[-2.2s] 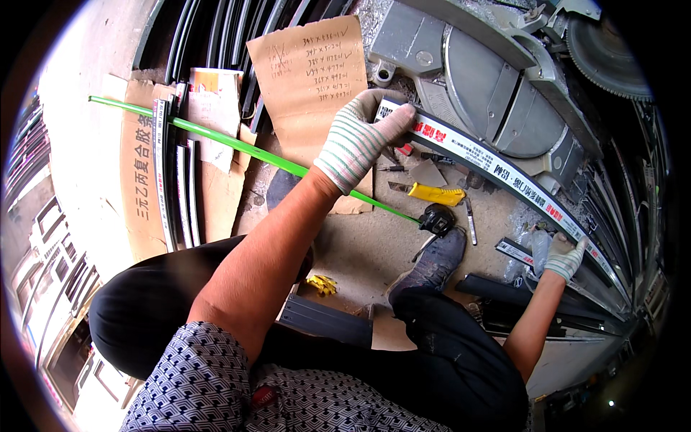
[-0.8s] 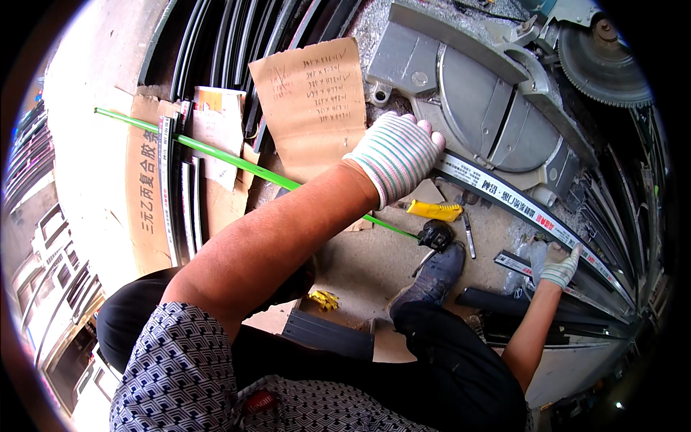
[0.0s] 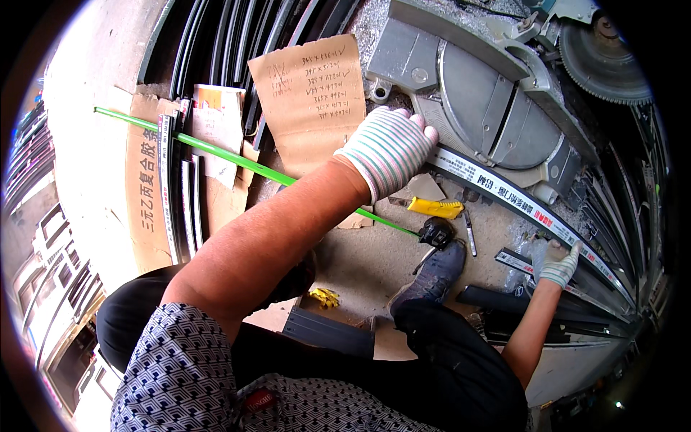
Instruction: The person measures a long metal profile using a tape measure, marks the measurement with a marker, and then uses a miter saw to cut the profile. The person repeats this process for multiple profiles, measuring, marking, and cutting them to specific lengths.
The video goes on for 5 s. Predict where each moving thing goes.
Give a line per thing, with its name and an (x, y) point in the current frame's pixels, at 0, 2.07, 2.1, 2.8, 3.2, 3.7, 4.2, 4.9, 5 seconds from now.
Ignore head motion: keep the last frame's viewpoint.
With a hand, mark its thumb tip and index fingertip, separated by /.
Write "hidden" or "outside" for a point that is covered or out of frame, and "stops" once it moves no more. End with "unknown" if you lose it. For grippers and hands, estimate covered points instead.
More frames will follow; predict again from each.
long metal profile with printed white film: (505, 192) (491, 106) (491, 107) (497, 113) (488, 120) (477, 119) (489, 124) stops
left hand: (413, 153)/(418, 138) (325, 16)/(316, 2) (328, 18)/(320, 4) (349, 52)/(348, 24) (333, 60)/(338, 34) (302, 58)/(308, 35) (301, 59)/(308, 39) (301, 59)/(308, 35) (296, 58)/(310, 26)
right hand: (580, 240)/(571, 231) (573, 174)/(562, 161) (573, 174)/(562, 161) (570, 173)/(560, 159) (557, 164)/(546, 155) (536, 153)/(521, 153) (503, 199)/(497, 202) (421, 245)/(440, 216) (419, 244)/(437, 214)

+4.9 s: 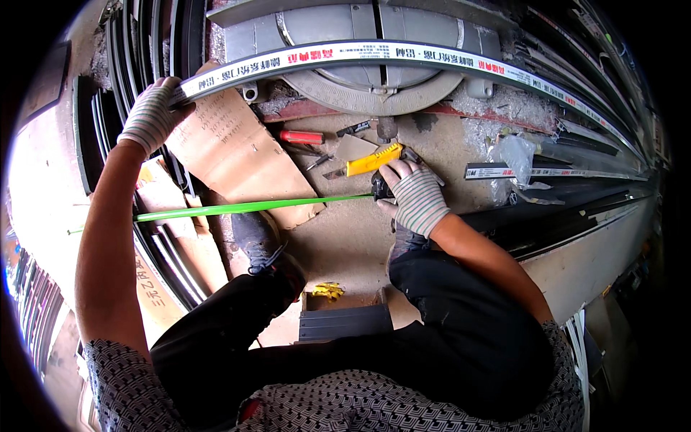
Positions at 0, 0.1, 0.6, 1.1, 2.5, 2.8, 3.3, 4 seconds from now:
long metal profile with printed white film: (399, 52) (400, 50) (369, 47) stops
black tape measure with green blade: (384, 185) (383, 184) (382, 187) (383, 203) (414, 198) (408, 187) (405, 195) (399, 218)
short metal profile with printed white film: (151, 289) (151, 289) (151, 289) (151, 289) (136, 257) (140, 261) (117, 251) (117, 251)
left hand: (186, 106)/(181, 84) (182, 107)/(178, 75) (182, 212)/(183, 180) (212, 226)/(204, 201) (165, 243)/(160, 244) (170, 255)/(164, 256) (126, 208)/(148, 202) (130, 202)/(144, 198)
right hand: (383, 201)/(386, 165) (382, 201)/(384, 165) (384, 203)/(383, 170) (389, 206)/(389, 189) (417, 203)/(400, 176) (409, 190)/(394, 162) (404, 199)/(389, 170) (412, 219)/(404, 190)

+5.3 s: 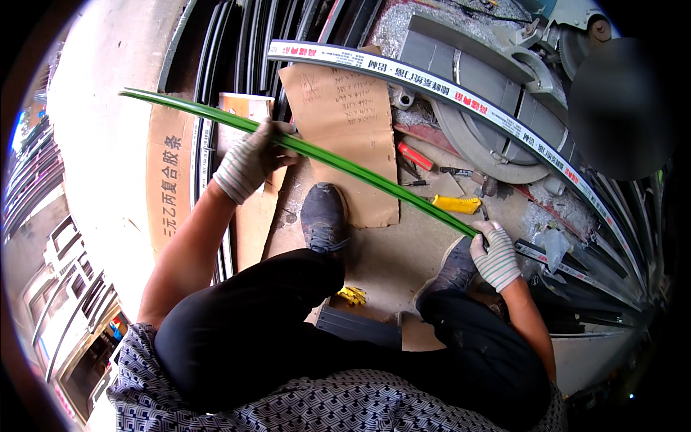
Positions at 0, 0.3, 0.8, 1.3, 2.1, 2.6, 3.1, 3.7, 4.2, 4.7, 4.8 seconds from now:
long metal profile with printed white film: (486, 110) (486, 110) (486, 110) (486, 110) (468, 102) (485, 113) (504, 124) (519, 136) stops
black tape measure with green blade: (484, 241) (491, 234) (531, 208) (540, 143) (526, 128) (531, 135) (551, 152) (565, 163) stops
left hand: (265, 119)/(288, 129) (322, 131)/(347, 149) (289, 87)/(319, 103) (378, 109)/(389, 83) (365, 74)/(376, 49) (359, 73)/(377, 50) (354, 72)/(375, 49) (346, 73)/(367, 47) (343, 71)/(367, 46) (346, 74)/(366, 47) (348, 73)/(368, 47)
right hand: (480, 237)/(477, 225) (487, 227)/(485, 219) (522, 201)/(524, 194) (530, 137)/(532, 130) (513, 123)/(516, 116) (520, 130)/(523, 127) (538, 147)/(545, 141) (552, 159)/(559, 159) stops

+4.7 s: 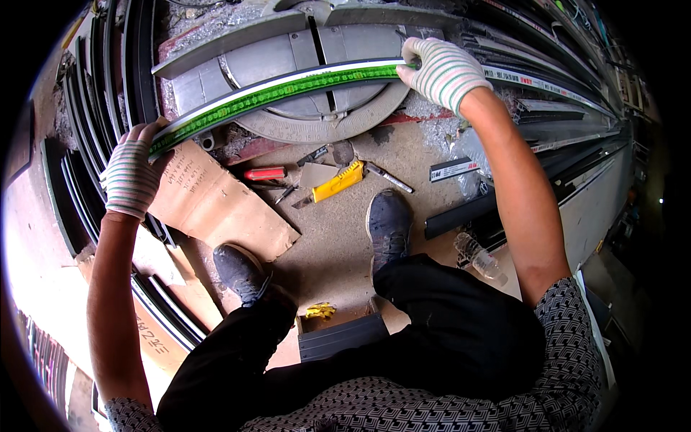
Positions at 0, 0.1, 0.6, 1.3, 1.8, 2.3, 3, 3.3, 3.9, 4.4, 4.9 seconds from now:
long metal profile with printed white film: (362, 70) (360, 70) (350, 73) (319, 70) (322, 70) (324, 69) (339, 69) stops
black tape measure with green blade: (415, 65) (414, 64) (396, 64) (376, 65) (373, 65) (371, 65) (394, 59) (395, 58) (393, 57) (385, 62) (375, 65)
left hand: (162, 155)/(159, 122) (163, 154)/(160, 120) (150, 161)/(144, 135) (149, 162)/(140, 139) (129, 174)/(120, 152) (119, 180)/(110, 159) (129, 198)/(121, 196) (138, 181)/(139, 178) (151, 191)/(150, 187) (137, 201)/(135, 198) (293, 146)/(297, 117)
right hand: (403, 68)/(414, 58) (403, 68)/(414, 58) (386, 68)/(398, 56) (375, 69)/(390, 59) (376, 69)/(390, 59) (378, 68)/(392, 61) (377, 68)/(391, 59) (377, 68)/(391, 59) (376, 67)/(390, 57) (368, 70)/(382, 56) (362, 70)/(379, 59)

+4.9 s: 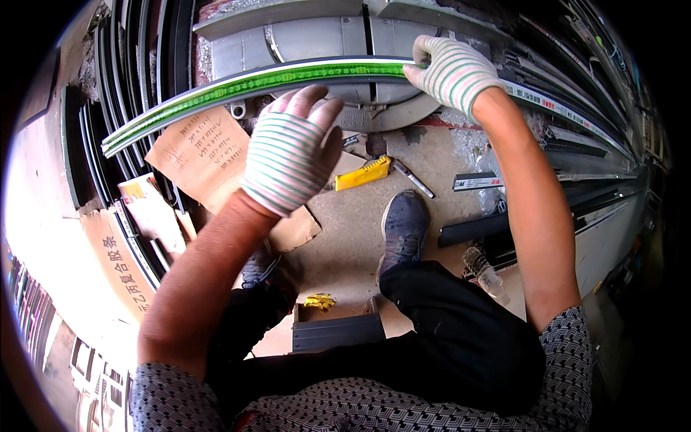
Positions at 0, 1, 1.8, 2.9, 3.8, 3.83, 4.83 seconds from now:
black tape measure with green blade: (422, 66) (420, 67) (421, 66) (420, 68) (427, 108) stops
white marker pen: (413, 179) (413, 179) (413, 179) (413, 179) (413, 179) (413, 179) (405, 154)
left hand: (330, 129)/(340, 101) (375, 120)/(382, 66) (376, 114)/(384, 63) stops
right hand: (409, 68)/(426, 61) (409, 67)/(424, 58) (410, 66)/(423, 52) (408, 64)/(419, 54) (472, 112)/(492, 103) (460, 126)/(476, 118) (417, 175)/(420, 160)

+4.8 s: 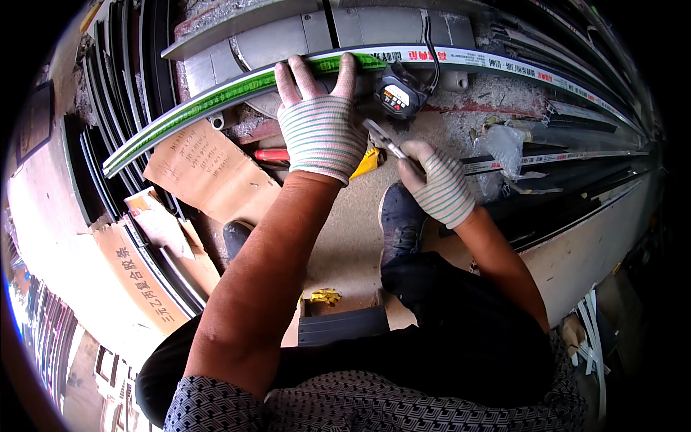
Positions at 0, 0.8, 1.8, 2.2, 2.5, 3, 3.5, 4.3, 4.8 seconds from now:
white marker pen: (389, 144) (397, 121) (383, 20) (383, 23) (380, 27) (379, 28) (378, 28) (383, 25) (437, 86)
right hand: (403, 165)/(405, 149) (384, 127)/(377, 115) (355, 32)/(358, 28) (353, 36)/(357, 33) (352, 37)/(356, 34) (351, 38)/(356, 34) (350, 39)/(355, 35) (353, 36)/(357, 34) (408, 87)/(405, 78)

